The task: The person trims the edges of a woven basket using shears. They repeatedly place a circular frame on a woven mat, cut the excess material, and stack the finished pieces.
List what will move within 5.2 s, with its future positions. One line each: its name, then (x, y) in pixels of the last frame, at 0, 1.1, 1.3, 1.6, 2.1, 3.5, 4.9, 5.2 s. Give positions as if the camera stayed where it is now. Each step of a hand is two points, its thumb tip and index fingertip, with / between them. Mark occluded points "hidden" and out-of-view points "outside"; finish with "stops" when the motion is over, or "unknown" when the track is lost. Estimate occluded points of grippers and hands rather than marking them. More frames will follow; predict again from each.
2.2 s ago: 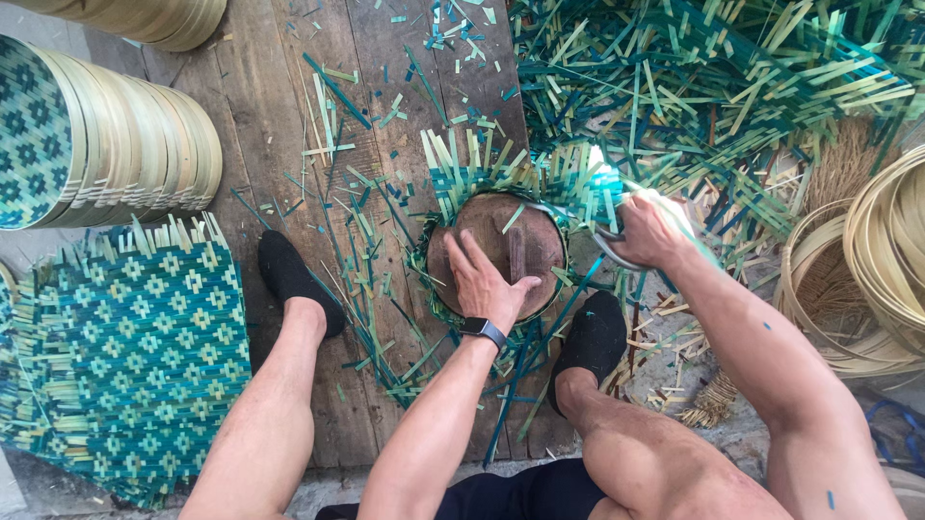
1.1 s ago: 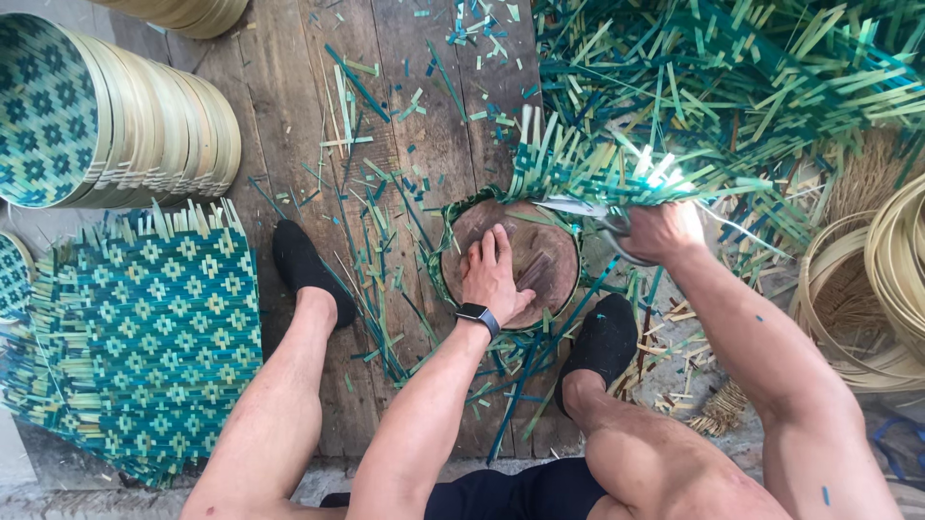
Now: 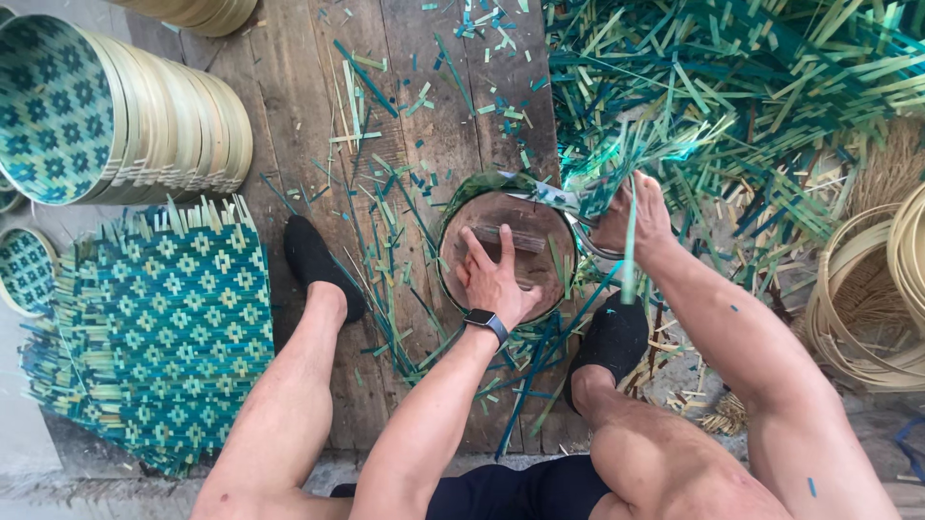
large metal shears: (569, 204) (626, 215) (558, 205) (580, 202) (813, 74) (678, 232) stops
round wooden mold with handles: (507, 257) (505, 263) (502, 261) (503, 258) (507, 261) (511, 263) (557, 239) (583, 259)
shallow round green woven basket: (507, 257) (498, 260) (495, 258) (495, 256) (506, 255) (520, 257) (541, 242) (486, 234)
frayed green woven offcut: (629, 162) (619, 184) (592, 177) (592, 191) (782, 51) hidden hidden hidden
left hand: (536, 291)/(502, 222) (530, 298)/(510, 231) (541, 294)/(517, 234) (533, 305)/(531, 239) (531, 296)/(534, 242) (449, 242)/(442, 241) (518, 287)/(492, 248) (441, 250)/(434, 233)
right hand: (601, 213)/(605, 203) (641, 241)/(639, 200) (599, 233)/(622, 192) (612, 223)/(635, 201) (774, 119)/(794, 139) (569, 279)/(575, 277) (550, 232)/(545, 218) (608, 243)/(583, 217)

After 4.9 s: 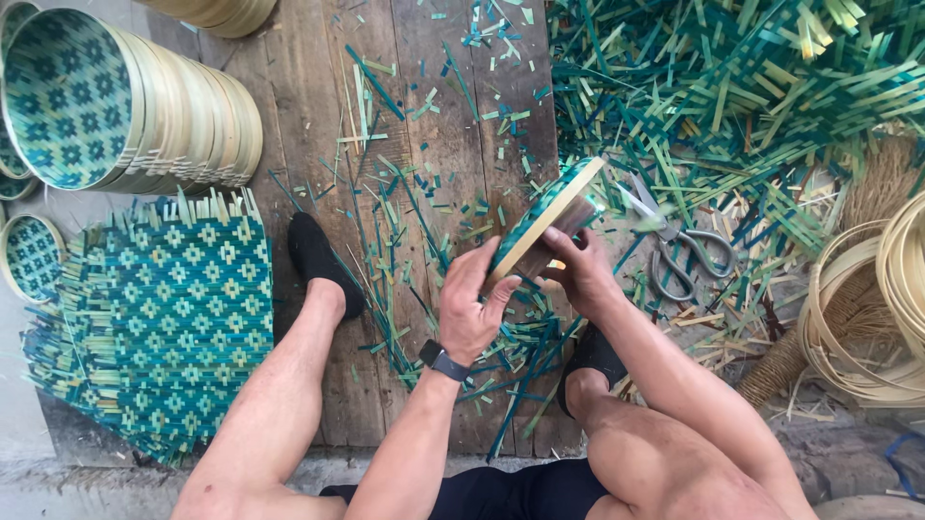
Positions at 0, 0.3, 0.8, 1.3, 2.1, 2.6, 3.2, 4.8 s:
round wooden mold with handles: (556, 235) (582, 256) (646, 260) (546, 255) (499, 233) (496, 231) hidden hidden
shallow round green woven basket: (542, 224) (493, 223) (475, 202) outside stops
square green woven mat: (185, 318) (185, 318) (185, 318) (185, 318) (167, 342) (70, 355) (515, 237) (527, 210)
left hand: (517, 281)/(493, 242) (442, 246)/(436, 231) (470, 254)/(478, 256) (487, 248)/(486, 239) (264, 322)/(248, 318) (164, 371)/(157, 324) (447, 253)/(429, 231) (409, 218)/(374, 212)
right hand: (550, 230)/(545, 218) (607, 241)/(583, 218) (692, 272)/(659, 238) (619, 248)/(585, 243) (562, 269)/(556, 279) (594, 233)/(577, 238) (596, 208)/(594, 194) (886, 349)/outside

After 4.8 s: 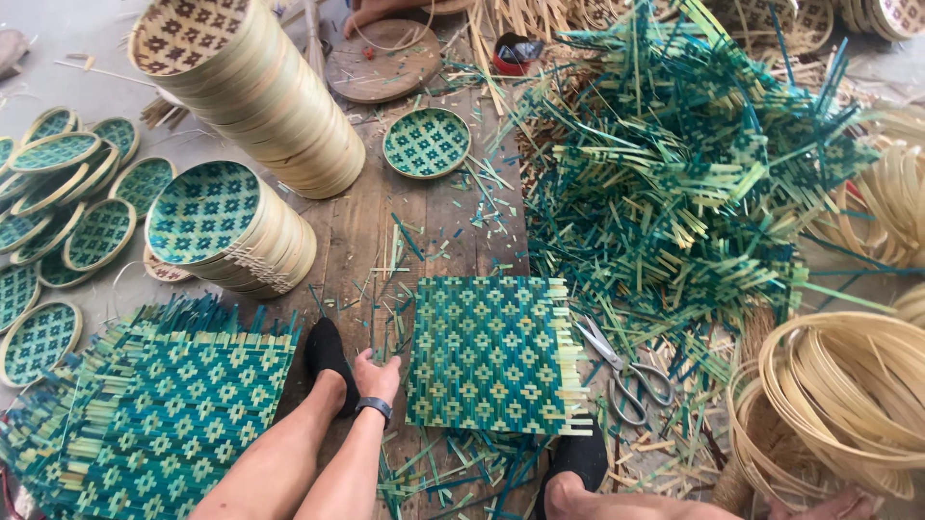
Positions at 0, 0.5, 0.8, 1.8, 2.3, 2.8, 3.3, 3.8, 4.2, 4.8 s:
thin bamboo hoop: hidden hidden hidden (829, 282) (549, 354) (560, 447) (573, 444) (539, 374) (520, 315) (511, 339)
left hand: (395, 358)/(367, 351) (390, 354)/(362, 346) (381, 357)/(357, 348) (467, 304)/(463, 285) (482, 309)/(500, 297) (481, 294)/(503, 333) (473, 277)/(483, 342) (453, 274)/(453, 314) (412, 268)/(427, 300) (433, 268)/(429, 296)
right hand: (768, 489)/(853, 475) (817, 414)/(883, 420) (806, 439)/(823, 422) outside/(911, 378) (564, 315)/(565, 272) (514, 369)/(507, 350) (503, 359)/(491, 335) (522, 272)/(567, 285) (597, 242)/(577, 261) (593, 274)/(608, 314)

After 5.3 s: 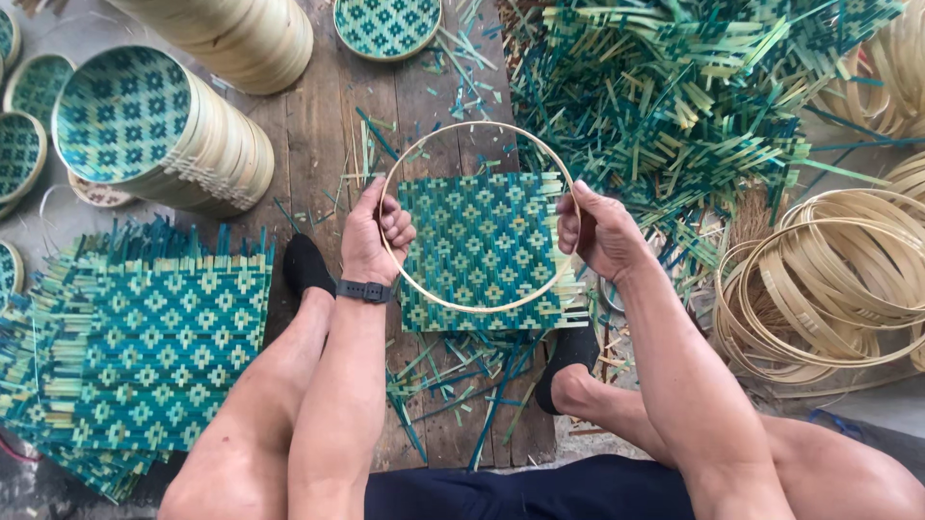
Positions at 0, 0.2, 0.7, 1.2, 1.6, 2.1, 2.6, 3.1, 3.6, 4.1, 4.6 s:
square green woven mat: (484, 251) (484, 251) (484, 251) (484, 251) (484, 251) (484, 251) (484, 251) (481, 232) (483, 231) (477, 249) (476, 258)
thin bamboo hoop: (480, 217) (475, 216) (473, 243) (475, 244) (474, 248) (476, 249) (473, 258) (478, 237) (482, 234) (477, 244) (477, 252)
left hand: (375, 178)/(382, 207) (378, 182)/(390, 203) (414, 251)/(410, 245) (414, 258)/(410, 244) (413, 255)/(413, 243) (416, 259)/(409, 249) (416, 258)/(410, 252) (461, 185)/(459, 188) (461, 185)/(461, 189) (465, 197)/(459, 205) (466, 200)/(461, 208)
right hand: (582, 181)/(565, 208) (566, 194)/(554, 209) (532, 232)/(532, 217) (531, 235)/(535, 227) (533, 235)/(538, 229) (532, 239)/(538, 232) (525, 243)/(533, 232) (466, 290)/(444, 253) (446, 288)/(440, 260) (479, 191)/(483, 194) (502, 196)/(510, 213)

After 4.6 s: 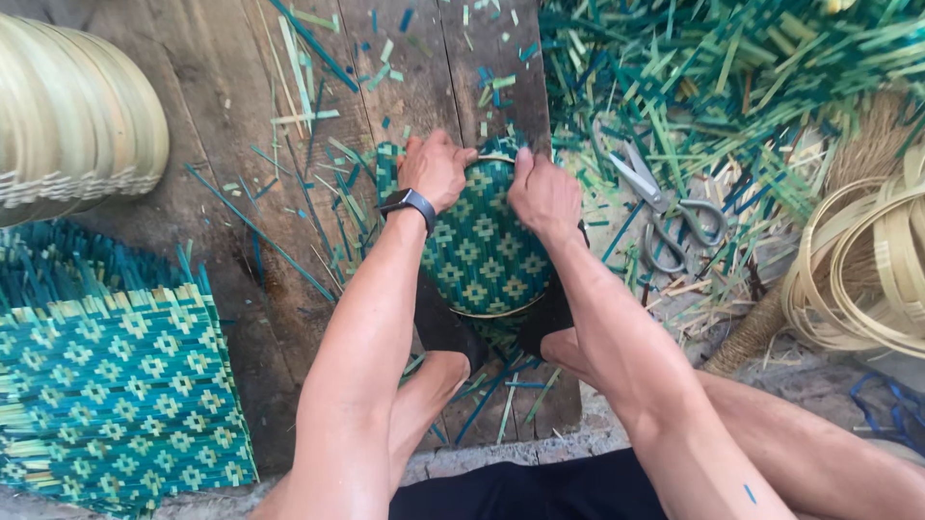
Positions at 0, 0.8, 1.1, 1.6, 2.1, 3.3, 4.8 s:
large metal shears: (662, 205) (662, 205) (662, 205) (662, 205) (662, 205) (662, 205) (646, 223)
square green woven mat: (487, 235) (482, 257) (481, 251) (471, 248) (480, 263) (490, 271) (508, 251)
thin bamboo hoop: (490, 235) (484, 253) (486, 249) (475, 249) (483, 260) (506, 270) (506, 246)
left hand: (469, 156)/(462, 163) (462, 176)/(457, 180) (425, 211)/(421, 202) (403, 222)/(402, 234) (405, 229)/(405, 239) (369, 257)/(386, 252) (533, 221)/(477, 218)
right hand: (524, 156)/(534, 172) (471, 162)/(477, 164) (430, 183)/(454, 175) (411, 191)/(450, 180) (427, 199)/(456, 180) (649, 220)/(606, 219) (651, 252)/(685, 226)

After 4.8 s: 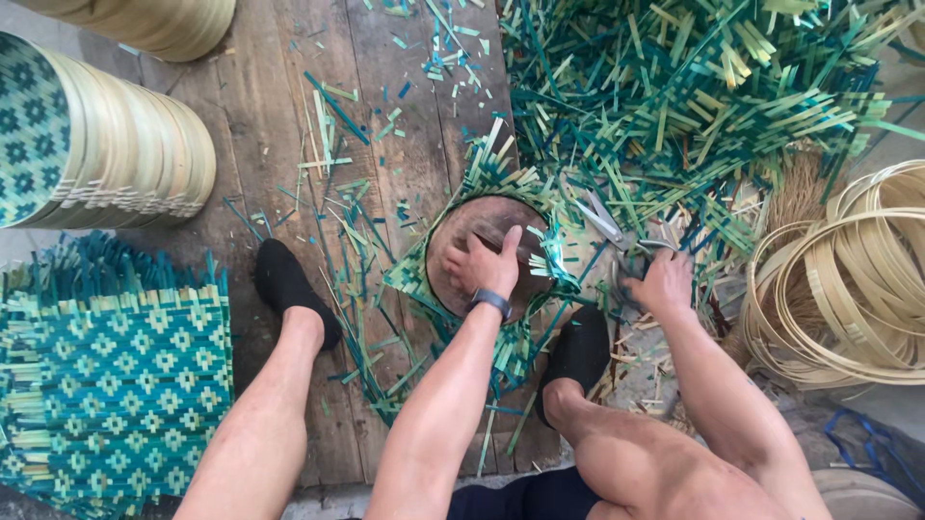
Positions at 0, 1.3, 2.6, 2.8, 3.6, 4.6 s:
large metal shears: (623, 243) (582, 246) (563, 228) (577, 231) stops
round wooden mold with handles: (488, 256) (488, 256) (489, 269) (489, 261) (492, 280) (491, 274)
square green woven mat: (488, 260) (488, 260) (486, 273) (485, 264) (487, 281) (488, 273)
thin bamboo hoop: (488, 257) (488, 257) (489, 269) (489, 261) (492, 280) (491, 274)
left hand: (511, 234)/(464, 233) (521, 248)/(478, 227) (515, 289)/(498, 236) (511, 293)/(469, 234) (485, 321)/(495, 250) (513, 294)/(469, 250)
right hand: (630, 272)/(659, 245) (582, 255)/(611, 248) (582, 240)/(601, 220) (589, 246)/(608, 217) (600, 244)/(607, 226) (588, 242)/(604, 221)

